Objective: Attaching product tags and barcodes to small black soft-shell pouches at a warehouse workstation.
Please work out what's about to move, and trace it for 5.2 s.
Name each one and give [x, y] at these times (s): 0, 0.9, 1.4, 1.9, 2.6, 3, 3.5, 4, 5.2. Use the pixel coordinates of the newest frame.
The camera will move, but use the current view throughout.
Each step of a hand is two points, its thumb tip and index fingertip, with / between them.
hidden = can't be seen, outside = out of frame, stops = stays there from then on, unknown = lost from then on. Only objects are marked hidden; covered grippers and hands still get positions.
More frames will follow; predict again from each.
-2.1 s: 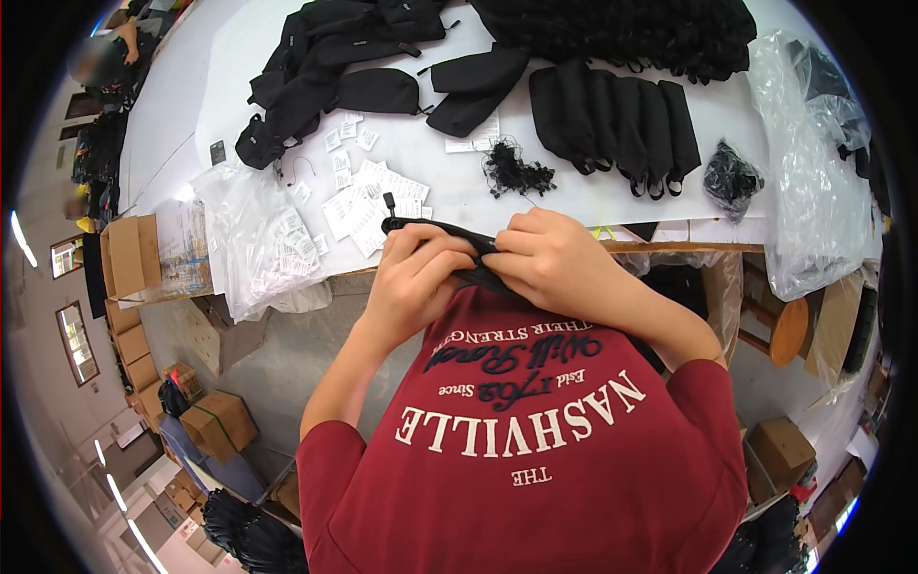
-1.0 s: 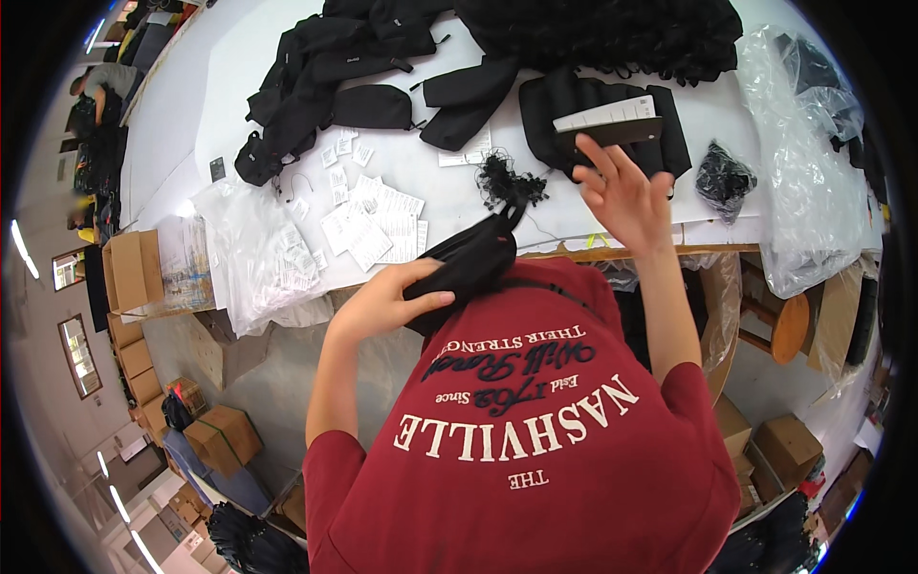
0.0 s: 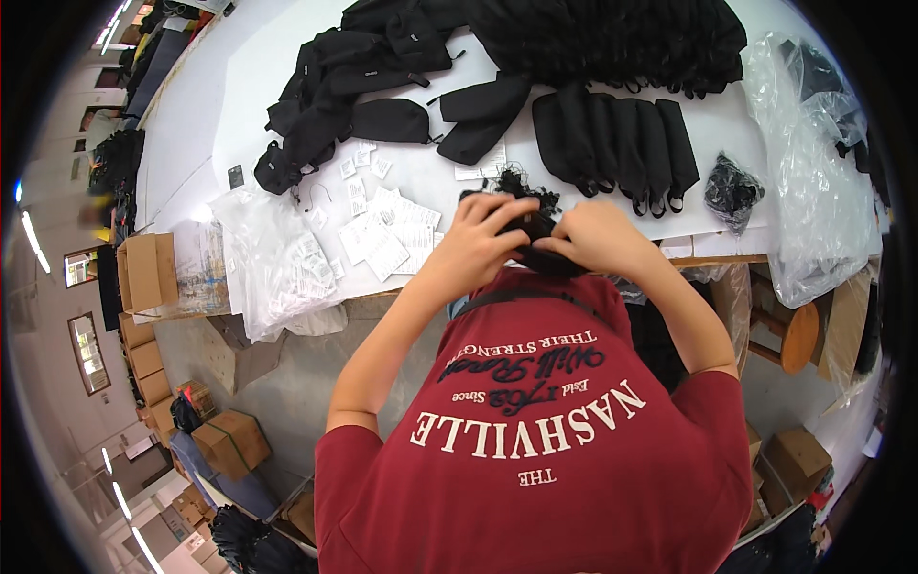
black zippered pouch: [528, 238] [506, 235] [514, 216] [453, 192] [478, 175] [471, 178] [521, 214] [463, 181] [534, 272]
small white desiccant packet: hidden [379, 208] [515, 210] hidden hidden hidden hidden hidden hidden
left hand: [517, 250]/[520, 237] [390, 215]/[380, 204] [496, 220]/[494, 205] [458, 218]/[473, 184] [488, 191]/[482, 166] [477, 182]/[463, 163] [532, 222]/[528, 200] [451, 170]/[472, 164] [493, 288]/[509, 257]
right hand: [542, 249]/[564, 243] [543, 260]/[546, 249] [541, 246]/[543, 234] [518, 239]/[506, 211] [526, 232]/[530, 199] [549, 204]/[545, 210] [567, 143]/[575, 133] [522, 273]/[523, 258] [582, 260]/[573, 247]

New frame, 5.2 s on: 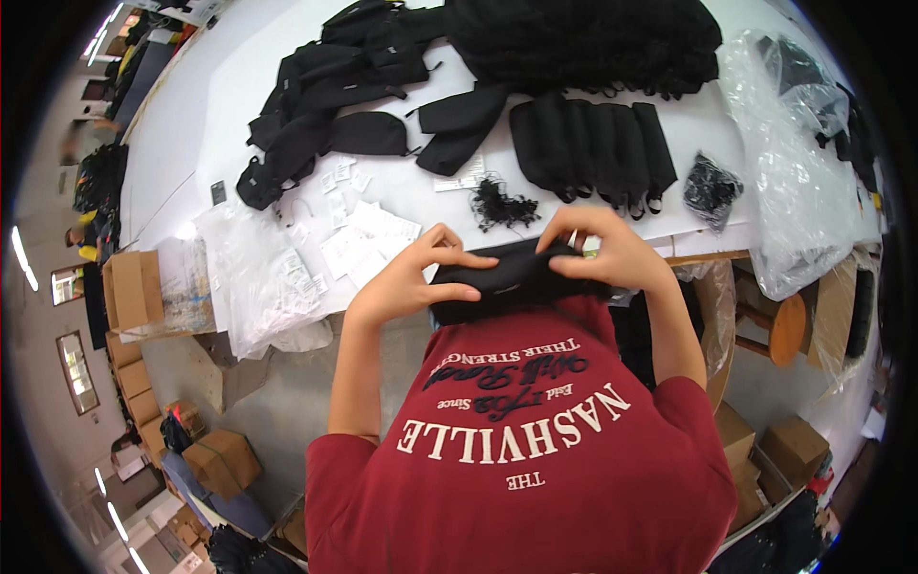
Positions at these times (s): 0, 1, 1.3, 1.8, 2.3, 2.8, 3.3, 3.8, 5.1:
black zippered pouch: [514, 280] [532, 141] stops
black and white hang tag: [344, 253] [344, 253] [344, 253] [345, 256] [340, 262] [433, 232] [435, 232] [460, 242] [525, 255]
thin black tag string: hidden hidden hidden hidden [519, 208] [489, 230] [480, 222] [486, 221] [517, 214]
left hand: [474, 298]/[488, 267] [368, 265]/[331, 265] [363, 259]/[333, 274] [358, 262]/[336, 278] [346, 260]/[341, 251] [434, 234]/[425, 195] [437, 233]/[417, 227] [464, 250]/[455, 229] [508, 217]/[504, 212]
right hand: [561, 266]/[551, 253] [553, 222]/[556, 216] [530, 250]/[536, 246] [536, 238]/[537, 233] [522, 213]/[527, 211] [485, 219]/[488, 216] [487, 224]/[492, 218] [494, 220]/[500, 211] [530, 213]/[531, 226]

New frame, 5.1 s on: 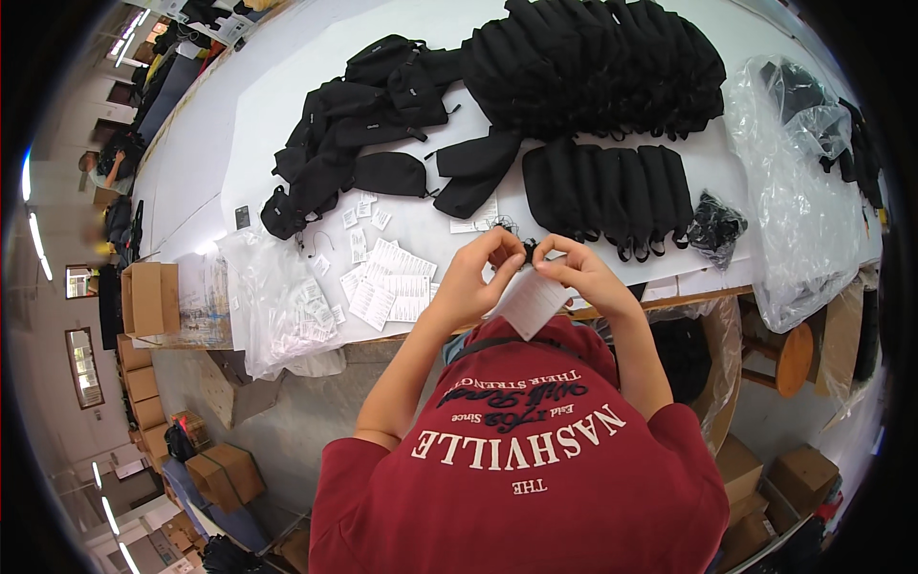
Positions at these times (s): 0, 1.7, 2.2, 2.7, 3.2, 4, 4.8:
black zippered pouch: [475, 155] [521, 258] [518, 278] [513, 297] stops
black and white hang tag: [529, 301] hidden [559, 274] [567, 284] [530, 310] [524, 321] [528, 306]
thin black tag string: [528, 258] [524, 280] [526, 301] [517, 319] [510, 313] [522, 307] [520, 289]
left hand: [520, 261]/[516, 257] [495, 314]/[488, 309] [497, 299]/[511, 293] [512, 317]/[516, 307] [493, 312]/[493, 309] [511, 317]/[509, 316] [499, 285]/[499, 275]
right hand: [540, 259]/[541, 270] [532, 277]/[531, 279] [540, 309]/[541, 307] [526, 325]/[526, 318] [547, 307]/[551, 301] [529, 303]/[527, 299] [542, 289]/[539, 288]

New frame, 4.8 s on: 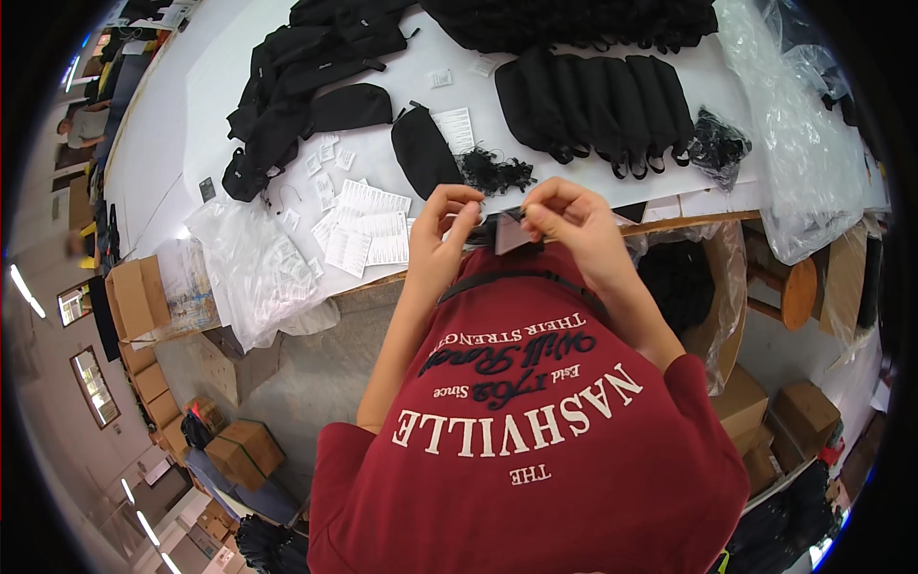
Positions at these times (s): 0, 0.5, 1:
black zippered pouch: [495, 230] [512, 204] [530, 212]
black and white hang tag: [512, 234] [545, 196] [579, 262]
thin black tag string: [502, 215] [549, 213] [548, 232]
left hand: [478, 213]/[476, 202] [500, 218]/[486, 198] [508, 227]/[503, 210]
right hand: [527, 213]/[524, 212] [556, 211]/[551, 209] [555, 227]/[552, 227]

